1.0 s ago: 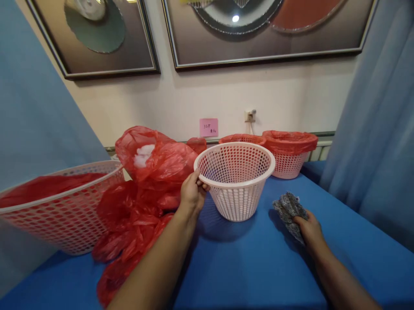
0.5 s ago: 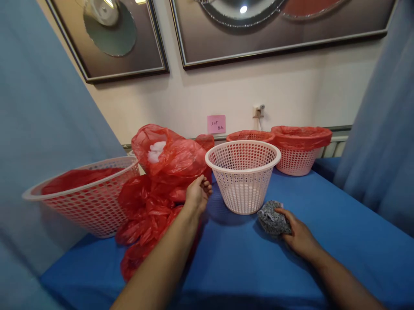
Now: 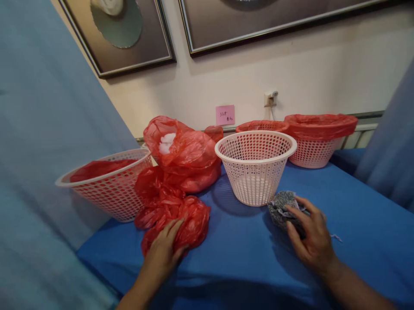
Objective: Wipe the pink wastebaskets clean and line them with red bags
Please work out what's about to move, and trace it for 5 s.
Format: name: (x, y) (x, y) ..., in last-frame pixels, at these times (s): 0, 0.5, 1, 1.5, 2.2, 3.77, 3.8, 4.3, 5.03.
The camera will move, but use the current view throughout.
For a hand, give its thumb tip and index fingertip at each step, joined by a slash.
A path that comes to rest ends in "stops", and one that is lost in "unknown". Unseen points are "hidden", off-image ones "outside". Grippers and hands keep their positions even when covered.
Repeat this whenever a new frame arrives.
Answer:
empty red plastic bag: (181, 224) (219, 215) (221, 218) (223, 221) (209, 226) (257, 134) (259, 133) (258, 138) (254, 138)
left hand: (185, 243)/(184, 223) (204, 215)/(207, 208) unknown
right hand: (288, 223)/(287, 205) (233, 217)/(228, 205) unknown

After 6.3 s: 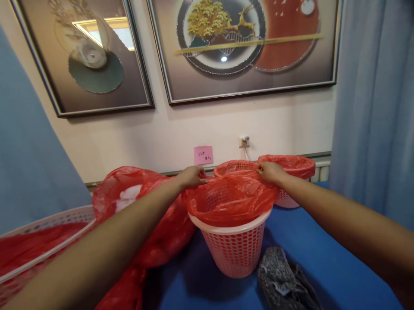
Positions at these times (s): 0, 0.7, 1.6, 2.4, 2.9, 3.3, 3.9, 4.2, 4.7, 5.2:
pink perforated wastebasket: (233, 236) (237, 247) (242, 265) (238, 258) (243, 263) (236, 263) (237, 261) (236, 266) (234, 279) (234, 279)
empty red plastic bag: (231, 200) (233, 213) (241, 232) (239, 233) (235, 230) (231, 229) (233, 229) (231, 232) (231, 236) (225, 234)
left hand: (207, 182)/(205, 179) (205, 189)/(201, 186) (226, 232)/(238, 224) unknown
right hand: (259, 172)/(259, 176) (251, 182)/(256, 183) (250, 186)/(252, 189) (249, 187)/(251, 189) (252, 184)/(254, 188) (250, 187)/(254, 194) (251, 198)/(255, 199) (263, 205)/(264, 204) (290, 231)/(276, 216) (286, 216)/(275, 203)

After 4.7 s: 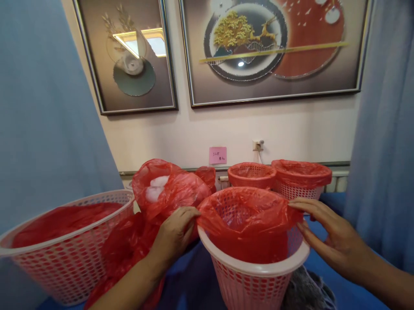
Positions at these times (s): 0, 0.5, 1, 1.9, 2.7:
empty red plastic bag: (248, 222) (243, 219) (243, 215) (249, 216) (248, 215)
left hand: (192, 220)/(200, 217) (194, 237)/(200, 231) (201, 236)/(206, 230) (207, 243)/(210, 235) (238, 237)/(244, 232)
right hand: (301, 223)/(289, 209) (298, 212)/(289, 198) (291, 192)/(292, 199) (295, 202)/(294, 203) (283, 221)/(276, 220)

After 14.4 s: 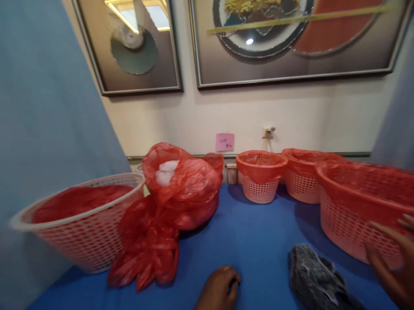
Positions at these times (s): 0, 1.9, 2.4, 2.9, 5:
pink perforated wastebasket: (84, 226) outside (148, 269) (278, 263) (279, 251)
filled red plastic bag: (81, 207) outside (133, 246) (269, 242) hidden
left hand: (232, 288)/(241, 288) outside unknown

